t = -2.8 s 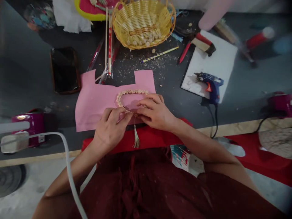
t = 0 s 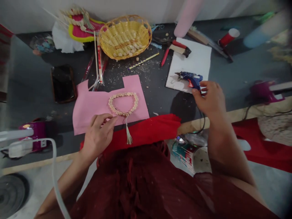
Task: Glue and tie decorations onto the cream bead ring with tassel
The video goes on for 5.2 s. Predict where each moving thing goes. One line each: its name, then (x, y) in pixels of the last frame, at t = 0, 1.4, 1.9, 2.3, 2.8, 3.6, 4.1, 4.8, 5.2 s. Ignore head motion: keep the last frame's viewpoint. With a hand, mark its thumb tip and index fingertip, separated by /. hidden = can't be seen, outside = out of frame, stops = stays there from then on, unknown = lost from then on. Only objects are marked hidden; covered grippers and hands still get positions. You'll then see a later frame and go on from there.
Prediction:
red cloth: (133, 134) (133, 137) (132, 137) (131, 138) (130, 142) (128, 147) stops
left hand: (112, 123)/(119, 117) (116, 139)/(120, 134) (120, 139)/(120, 131) (120, 138)/(124, 135) (118, 144)/(124, 146) (113, 117)/(125, 115) (117, 117)/(126, 114) stops
right hand: (194, 91)/(199, 84) (139, 132)/(136, 125) (130, 134)/(128, 134) (135, 119)/(132, 120) (141, 124)/(138, 120) (133, 134)/(125, 133) (134, 135)/(133, 136) (131, 130)/(129, 125) (136, 129)/(133, 126)

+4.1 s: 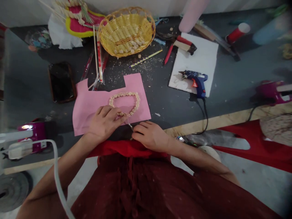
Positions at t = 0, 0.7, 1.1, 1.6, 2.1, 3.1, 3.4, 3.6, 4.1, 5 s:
right hand: (135, 137)/(134, 137) (132, 131)/(130, 126) (137, 130)/(134, 127) (132, 129)/(129, 120) (132, 130)/(131, 125) (138, 139)/(136, 138) (135, 143)/(134, 142) (137, 146)/(133, 145) (142, 134)/(141, 132) (150, 124)/(147, 130)

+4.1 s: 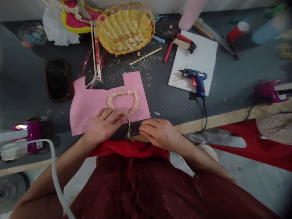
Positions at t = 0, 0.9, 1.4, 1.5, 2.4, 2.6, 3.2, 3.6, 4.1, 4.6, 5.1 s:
blue hot glue gun: (196, 76) (196, 76) (196, 76) (196, 76) (196, 76) (196, 76) (196, 76) (196, 76) (196, 76) (196, 76) (207, 75)
left hand: (117, 120)/(127, 116) (121, 114)/(126, 112) (124, 114)/(128, 113) (124, 114)/(128, 113) (125, 114)/(128, 113) (125, 114)/(128, 113) (121, 113)/(123, 111) (125, 114)/(128, 111) (117, 112)/(120, 108) (125, 116)/(126, 113) (128, 114)/(129, 111)
right hand: (141, 133)/(141, 132) (150, 123)/(147, 129) (138, 130)/(134, 129) (137, 132)/(132, 130) (132, 132)/(127, 129) (132, 133)/(128, 130) (158, 119)/(152, 115) (190, 97)/(190, 91) (199, 93)/(204, 88) (195, 86)/(199, 87) (202, 89)/(205, 85)

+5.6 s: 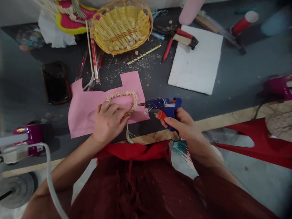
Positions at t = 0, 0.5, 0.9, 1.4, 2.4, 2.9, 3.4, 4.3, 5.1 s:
blue hot glue gun: (165, 107) (163, 108) (163, 107) (161, 109) (152, 112) (152, 112) (153, 113) (169, 98) (157, 113)
right hand: (164, 117)/(162, 112) (162, 118)/(160, 112) (162, 118)/(160, 112) (160, 121)/(158, 113) (155, 123)/(153, 116) (154, 123)/(152, 115) (155, 124)/(153, 115) (169, 107)/(171, 110) (159, 126)/(156, 116)

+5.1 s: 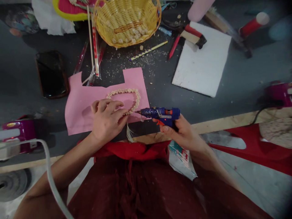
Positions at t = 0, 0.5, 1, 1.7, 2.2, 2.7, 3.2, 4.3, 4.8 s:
blue hot glue gun: (162, 114) (154, 118) (153, 118) (152, 118) (154, 118) (169, 110) (168, 110) (155, 117) (150, 121)
left hand: (126, 114)/(126, 113) (125, 115)/(125, 114) (125, 116)/(125, 115) (124, 116)/(124, 115) (125, 115)/(125, 114) (126, 115)/(126, 114) (126, 116)/(125, 113) (119, 115)/(123, 111) (121, 113)/(123, 113)
right hand: (162, 127)/(159, 116) (155, 129)/(152, 121) (154, 128)/(152, 119) (152, 128)/(153, 120) (155, 129)/(152, 120) (167, 122)/(164, 113) (167, 122)/(164, 114) (155, 129)/(152, 118) (150, 133)/(148, 118)

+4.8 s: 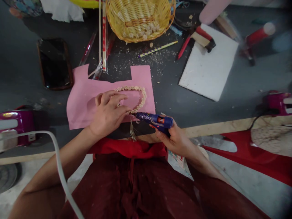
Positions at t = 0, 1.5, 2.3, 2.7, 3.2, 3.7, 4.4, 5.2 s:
blue hot glue gun: (156, 120) (163, 110) (152, 107) (151, 105) stops
left hand: (127, 110)/(129, 111) (118, 120)/(127, 114) (121, 121)/(126, 118) stops
right hand: (156, 132)/(154, 117) (161, 122)/(159, 113) (153, 118)/(151, 108) (152, 116)/(149, 107) (150, 116)/(149, 106) (152, 116)/(150, 106) (153, 116)/(149, 105) (152, 116)/(147, 105)

